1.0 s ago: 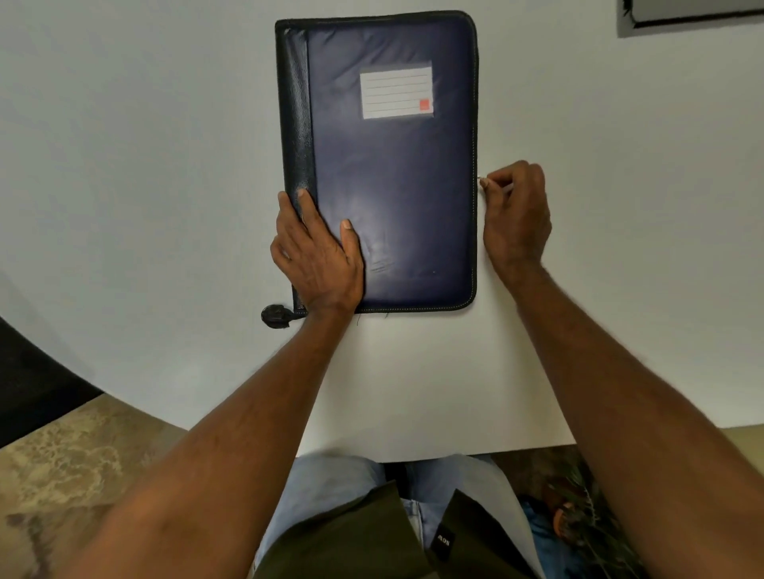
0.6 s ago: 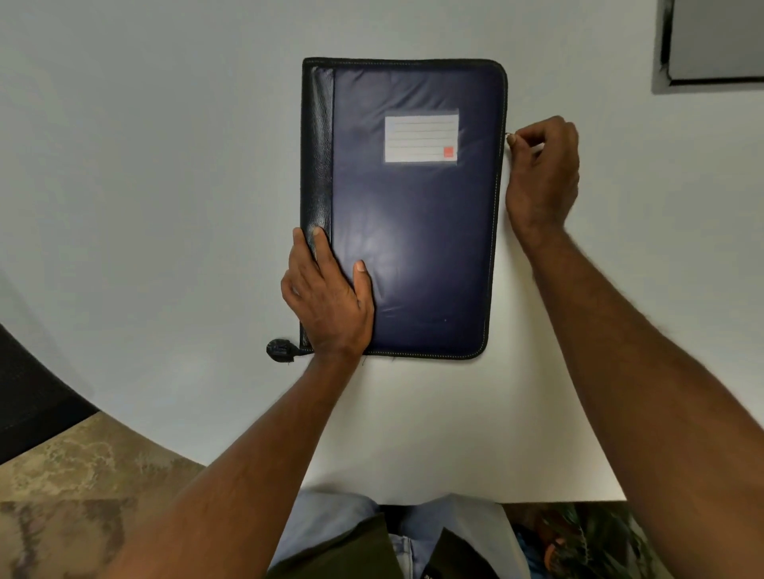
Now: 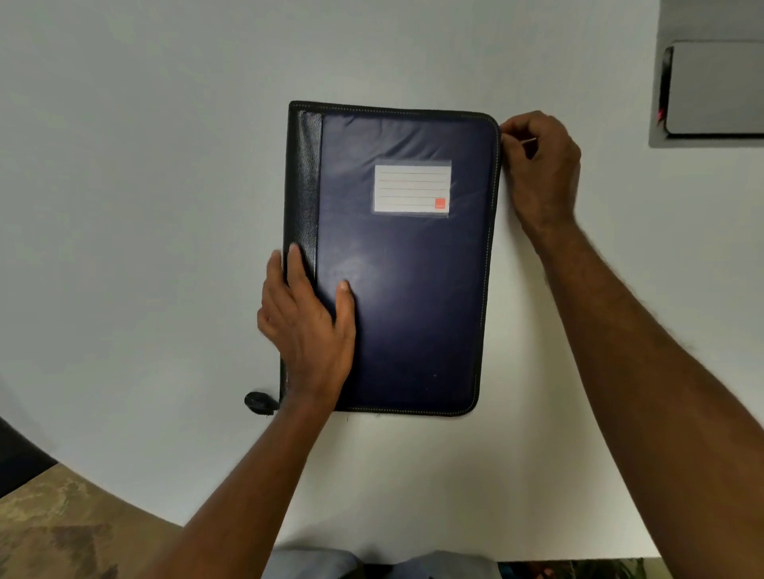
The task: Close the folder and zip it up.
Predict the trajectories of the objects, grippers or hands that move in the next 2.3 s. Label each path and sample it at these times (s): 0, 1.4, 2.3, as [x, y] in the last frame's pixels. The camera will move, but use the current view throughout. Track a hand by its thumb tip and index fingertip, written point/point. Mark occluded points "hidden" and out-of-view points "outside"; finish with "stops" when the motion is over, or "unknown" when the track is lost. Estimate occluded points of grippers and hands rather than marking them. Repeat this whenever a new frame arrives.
small metal zipper pull: [504, 134] [322, 88] [309, 90]
left hand: [341, 273]/[294, 241] [363, 189]/[317, 156] [360, 201]/[313, 156]
right hand: [510, 139]/[504, 136] [321, 82]/[317, 84] [357, 121]/[357, 89]

